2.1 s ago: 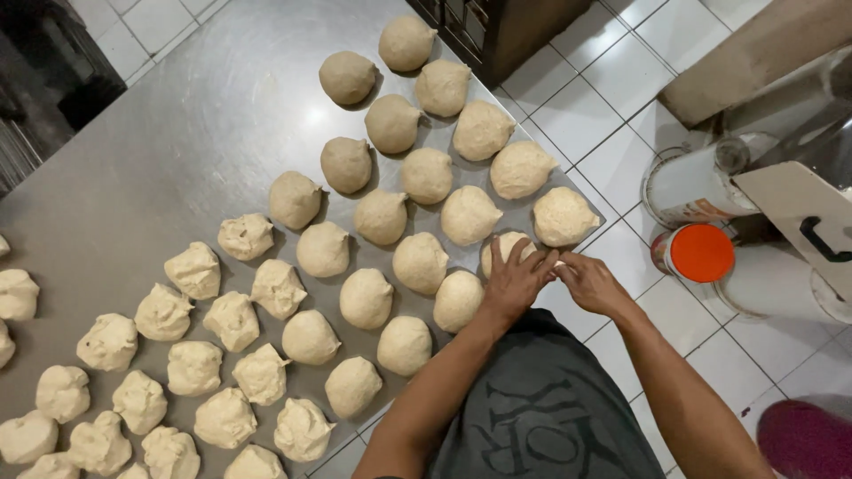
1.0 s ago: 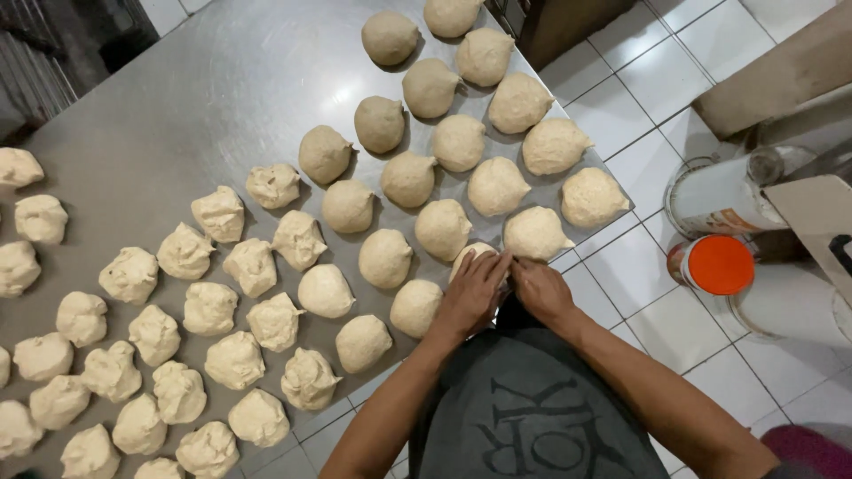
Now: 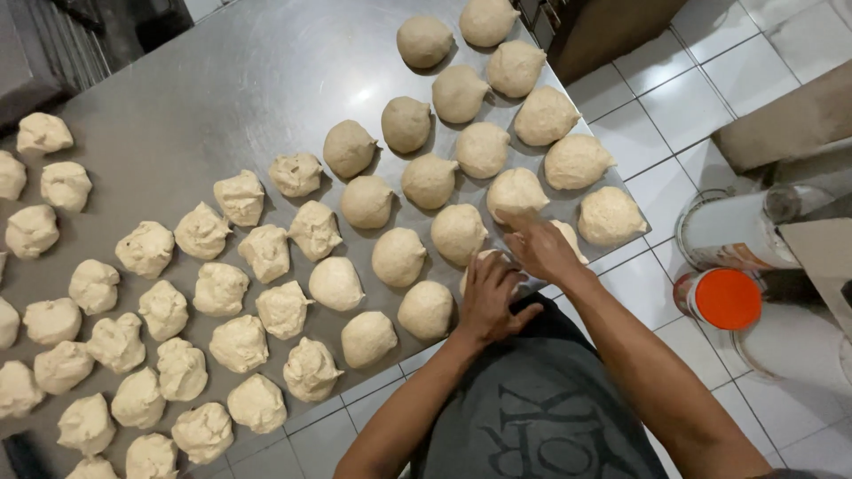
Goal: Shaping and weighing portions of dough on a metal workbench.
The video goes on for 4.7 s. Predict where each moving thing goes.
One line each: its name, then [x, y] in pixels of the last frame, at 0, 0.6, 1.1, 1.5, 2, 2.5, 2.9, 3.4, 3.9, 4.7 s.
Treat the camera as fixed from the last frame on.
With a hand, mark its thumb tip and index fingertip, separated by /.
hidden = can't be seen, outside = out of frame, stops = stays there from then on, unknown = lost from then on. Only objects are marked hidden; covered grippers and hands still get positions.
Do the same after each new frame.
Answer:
small clump of dough scraps: [525, 255] [497, 222] [497, 185] [497, 154] [497, 112] [486, 112] [478, 112] [469, 111] [486, 150] outside
left hand: [520, 293]/[521, 273] [490, 237]/[492, 215] [489, 228]/[484, 206] [471, 185]/[459, 148] [475, 184]/[464, 161] [452, 164]/[436, 125] [434, 140]/[433, 112] [444, 134]/[435, 122] [440, 123]/[435, 115] outside
right hand: [506, 236]/[502, 219] [500, 224]/[500, 223] [485, 168]/[486, 174] [478, 174]/[483, 179] [497, 91]/[492, 116] [450, 123]/[438, 105] [446, 130]/[451, 130] [460, 102]/[463, 125] [488, 137]/[479, 140] outside

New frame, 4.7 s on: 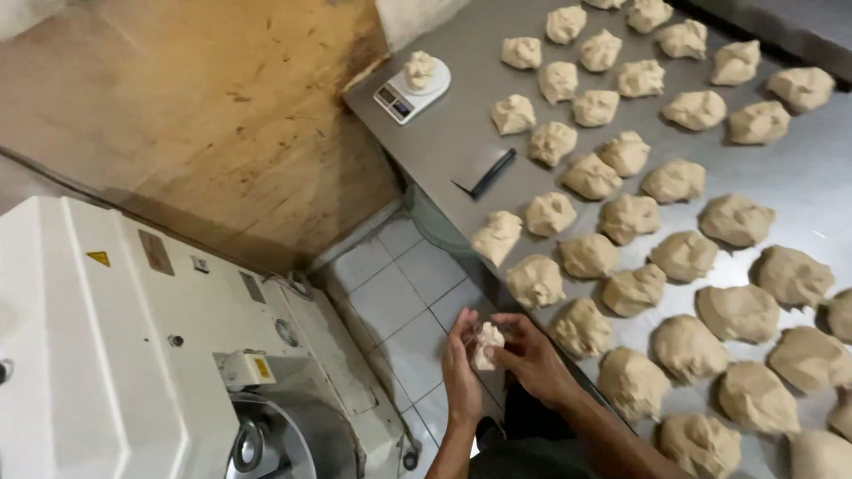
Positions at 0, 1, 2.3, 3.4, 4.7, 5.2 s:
left hand: [464, 333]/[473, 312] [331, 265]/[332, 259] [417, 333]/[431, 325] outside outside outside
right hand: [496, 346]/[491, 320] [363, 69]/[371, 46] [499, 373]/[504, 369] outside outside outside

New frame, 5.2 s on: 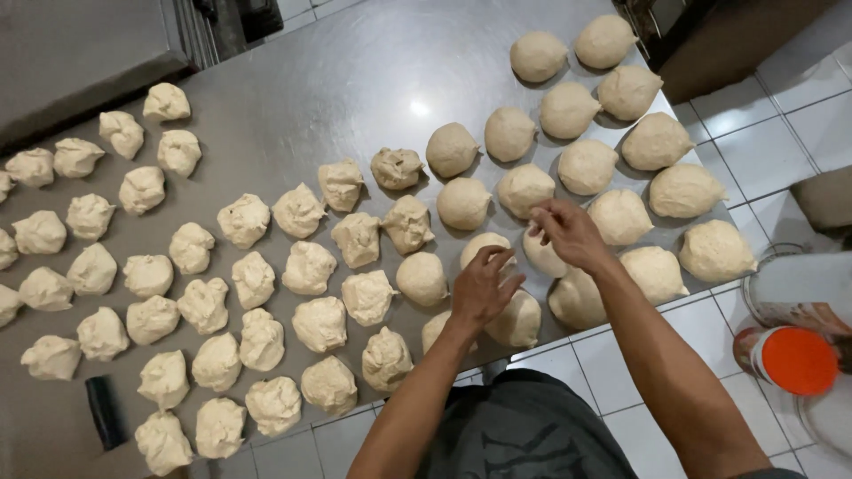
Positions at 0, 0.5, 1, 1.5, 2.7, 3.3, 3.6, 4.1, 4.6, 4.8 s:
small clump of dough scraps: [537, 230] [539, 216] [541, 201] [282, 435] hidden hidden hidden hidden hidden hidden
left hand: [518, 274]/[511, 253] [491, 230]/[490, 198] [500, 243]/[493, 208] outside outside outside outside [28, 459]/[31, 463] [17, 457]/[90, 439] [35, 474]/[96, 436]
right hand: [541, 207]/[532, 216] [498, 210]/[496, 203] [549, 192]/[536, 196] [286, 427]/[285, 422] [22, 427]/[21, 424] outside/[136, 467] outside/[128, 469] outside/[145, 470] outside/[22, 464] [81, 453]/[97, 452]

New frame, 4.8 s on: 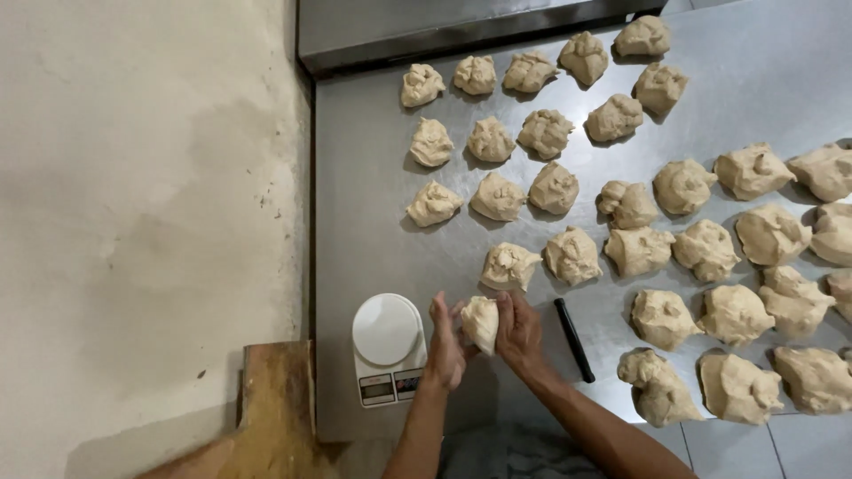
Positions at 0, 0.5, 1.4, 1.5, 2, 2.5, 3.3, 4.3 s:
lumpy dough portion: [479, 323] [482, 336] [462, 265] [458, 272] [452, 259] stops
left hand: [437, 309]/[446, 296] [443, 312]/[461, 319] [434, 354]/[414, 344] [440, 362]/[421, 349] [444, 364]/[427, 347] [450, 373]/[437, 353] [455, 360]/[449, 337] [543, 352]/[539, 331]
right hand: [501, 300]/[494, 306] [488, 305]/[486, 321] [443, 298]/[443, 270] [443, 306]/[442, 275] [538, 268]/[557, 232] [570, 174]/[599, 138] [555, 248]/[575, 218] [714, 282]/[743, 273]

